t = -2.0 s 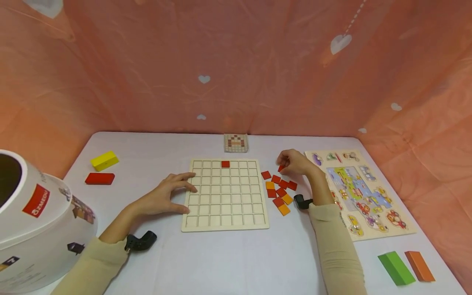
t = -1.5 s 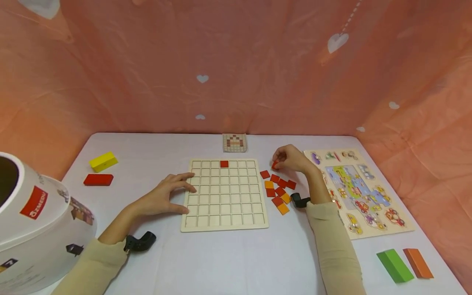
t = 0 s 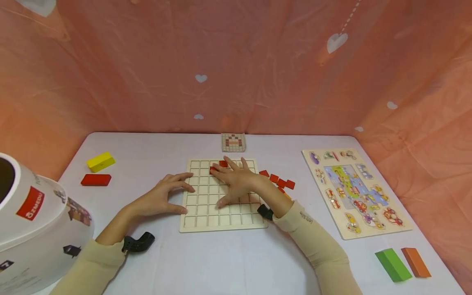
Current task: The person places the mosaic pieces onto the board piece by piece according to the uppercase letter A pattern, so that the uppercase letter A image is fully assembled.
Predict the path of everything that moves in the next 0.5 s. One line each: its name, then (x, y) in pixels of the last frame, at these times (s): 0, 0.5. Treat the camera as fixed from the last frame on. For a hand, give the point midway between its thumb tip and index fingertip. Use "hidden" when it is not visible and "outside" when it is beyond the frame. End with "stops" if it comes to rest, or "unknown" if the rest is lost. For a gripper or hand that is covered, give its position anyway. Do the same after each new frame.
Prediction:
right hand: (209, 187) (227, 174)

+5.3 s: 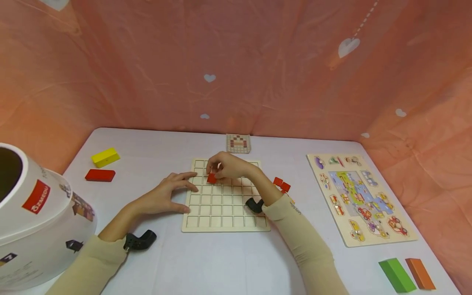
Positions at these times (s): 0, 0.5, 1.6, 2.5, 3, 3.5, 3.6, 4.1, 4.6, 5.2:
red square mosaic tile: (278, 182) (278, 182) (278, 182) (278, 183) (265, 177) (219, 185) (218, 186) (211, 189) (209, 190) (207, 189)

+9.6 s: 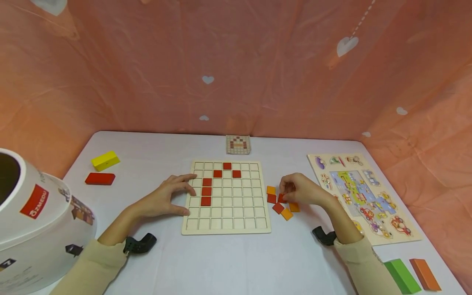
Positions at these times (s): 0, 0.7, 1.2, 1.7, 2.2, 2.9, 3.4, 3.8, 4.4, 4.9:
red square mosaic tile: (282, 198) (248, 182) stops
red square mosaic tile: (271, 198) (271, 198) (271, 198) (270, 195) (270, 196) (276, 196) (259, 191) (249, 191) stops
right hand: (279, 196) (245, 179) (245, 184) (262, 196) (264, 197) (270, 197) (256, 192) (246, 191) (246, 191) (249, 195)

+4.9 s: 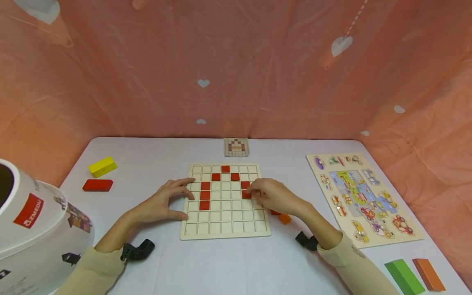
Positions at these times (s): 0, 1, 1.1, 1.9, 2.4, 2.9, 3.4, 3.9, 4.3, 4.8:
red square mosaic tile: (274, 212) (275, 210) (275, 210) (278, 207) (252, 203) (249, 203) stops
right hand: (248, 197) (275, 212) (275, 212) (271, 212) (246, 203) (246, 204) (250, 201) (250, 201) (264, 185) (266, 187)

